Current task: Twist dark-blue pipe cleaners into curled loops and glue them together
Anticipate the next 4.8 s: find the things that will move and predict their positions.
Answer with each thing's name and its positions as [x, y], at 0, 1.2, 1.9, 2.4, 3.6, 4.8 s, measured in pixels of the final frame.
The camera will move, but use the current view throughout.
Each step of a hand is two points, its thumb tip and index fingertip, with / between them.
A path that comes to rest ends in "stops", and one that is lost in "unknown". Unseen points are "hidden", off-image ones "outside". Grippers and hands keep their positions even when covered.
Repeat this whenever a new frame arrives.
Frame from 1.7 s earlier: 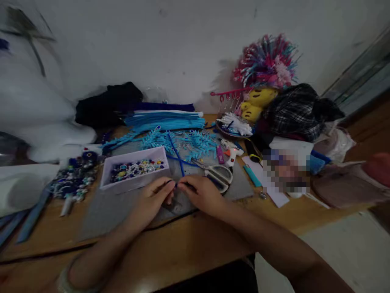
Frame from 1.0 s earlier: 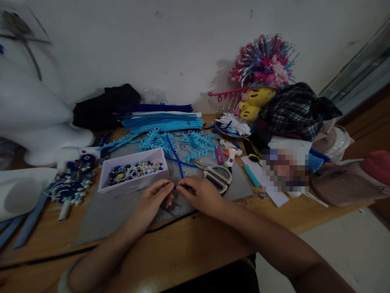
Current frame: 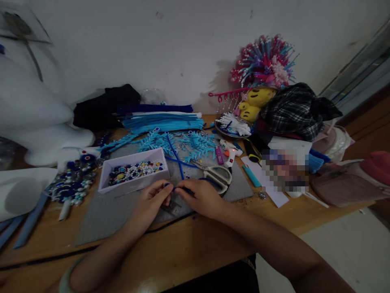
dark-blue pipe cleaner bent into a wavy curve: [174, 188] [194, 187] [181, 158] [170, 131] stops
dark-blue pipe cleaner: hidden hidden hidden [160, 106] [234, 168] [209, 165]
thin dark metal rod: [188, 190] hidden hidden hidden hidden [299, 176]
left hand: [174, 186]/[171, 196] [166, 181]/[164, 192] [130, 96]/[135, 103] [145, 106]/[149, 106] [183, 166]/[185, 170] [177, 170]/[178, 173]
right hand: [177, 192]/[174, 193] [295, 148]/[286, 154] [163, 95]/[171, 102] [155, 115]/[158, 109] [187, 169]/[184, 162] [308, 184]/[303, 180]

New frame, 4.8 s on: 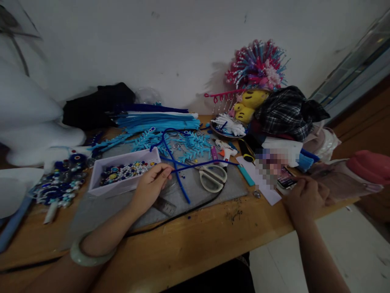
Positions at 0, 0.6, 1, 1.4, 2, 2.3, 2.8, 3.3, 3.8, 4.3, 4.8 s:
thin dark metal rod: [291, 174] [291, 173] [290, 172] [289, 172] hidden hidden hidden [286, 168] [290, 173] stops
right hand: [300, 182]/[295, 178] [298, 182]/[293, 178] [299, 182]/[293, 179] [300, 181]/[294, 178] [287, 166]/[279, 158] [284, 162]/[276, 156] [282, 163]/[276, 158] [299, 172]/[293, 167] [298, 185]/[291, 180] stops

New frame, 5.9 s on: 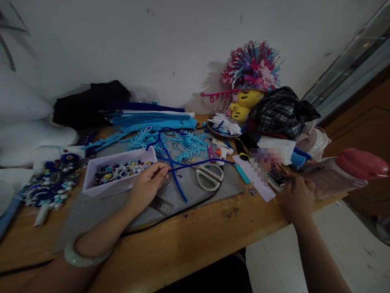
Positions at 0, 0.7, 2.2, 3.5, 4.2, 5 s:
dark-blue pipe cleaner: [202, 162] [201, 162] [201, 162] [212, 163] stops
thin dark metal rod: [283, 170] [282, 170] [283, 170] [181, 175] [180, 173] [178, 172]
left hand: [169, 169]/[170, 172] [168, 169]/[169, 172] [168, 168]/[170, 172] [174, 173]/[175, 178] [170, 173]/[169, 181] [169, 175]/[171, 175]
right hand: [289, 181]/[284, 177] [289, 181]/[284, 176] [289, 181]/[284, 177] [179, 177]/[178, 175] [182, 177]/[176, 172] [184, 174]/[179, 170]

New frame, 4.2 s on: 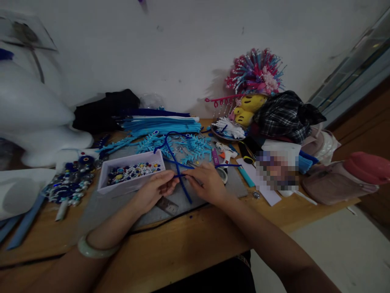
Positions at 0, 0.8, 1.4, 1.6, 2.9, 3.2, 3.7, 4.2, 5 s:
dark-blue pipe cleaner: [216, 166] [217, 168] [216, 168] [215, 168] [219, 170] [218, 170] [212, 171] [210, 172] [211, 166]
thin dark metal rod: [185, 175] [183, 173] [183, 174] [182, 174] [193, 179] [193, 179] hidden hidden hidden
left hand: [176, 175]/[174, 182] [174, 176]/[176, 176] [176, 177]/[179, 176] [176, 177]/[179, 177] [182, 183]/[186, 182] [181, 181]/[184, 183] [175, 173]/[174, 178] [172, 174]/[170, 172] [179, 176]/[180, 178]

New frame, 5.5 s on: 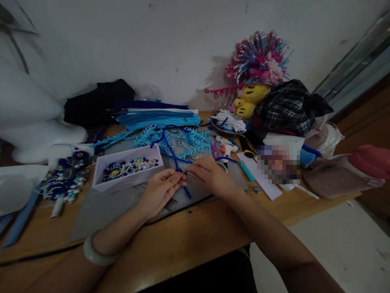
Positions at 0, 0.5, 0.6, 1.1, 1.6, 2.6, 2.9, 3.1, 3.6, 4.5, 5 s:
dark-blue pipe cleaner: [213, 160] [212, 160] [212, 160] [217, 166] [217, 168] [196, 168] [191, 164] [193, 164] [195, 186] [187, 167] [182, 174]
left hand: [182, 175]/[180, 177] [178, 171]/[176, 169] [176, 169]/[174, 166] [175, 170]/[173, 168] [182, 183]/[181, 179] [173, 186]/[183, 187] [188, 186]/[184, 173] [166, 167]/[172, 166] [173, 176]/[171, 182] [182, 174]/[178, 167] [181, 177]/[180, 179]
right hand: [189, 175]/[186, 172] [187, 173]/[184, 169] [188, 172]/[184, 168] [188, 172]/[183, 169] [188, 177]/[180, 175] [186, 171]/[186, 178] [191, 166]/[187, 166] [188, 172]/[185, 171] [177, 186]/[177, 192] [186, 176]/[183, 175] [183, 176]/[182, 182]

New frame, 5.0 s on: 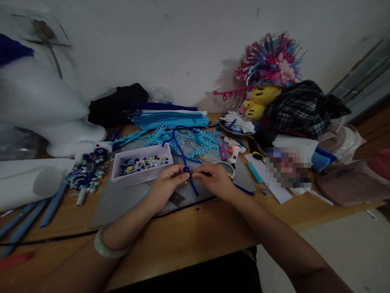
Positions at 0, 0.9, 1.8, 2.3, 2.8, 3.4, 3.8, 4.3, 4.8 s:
dark-blue pipe cleaner: [191, 172] [189, 172] [196, 173] [196, 173] [199, 170] [197, 176] [196, 182] stops
right hand: [192, 174]/[191, 179] [194, 172]/[192, 176] [201, 170]/[202, 179] [197, 167]/[200, 174] [199, 167]/[196, 168] [195, 170]/[195, 169] [194, 171]/[195, 172] [193, 169]/[195, 172] [192, 173]/[193, 173]

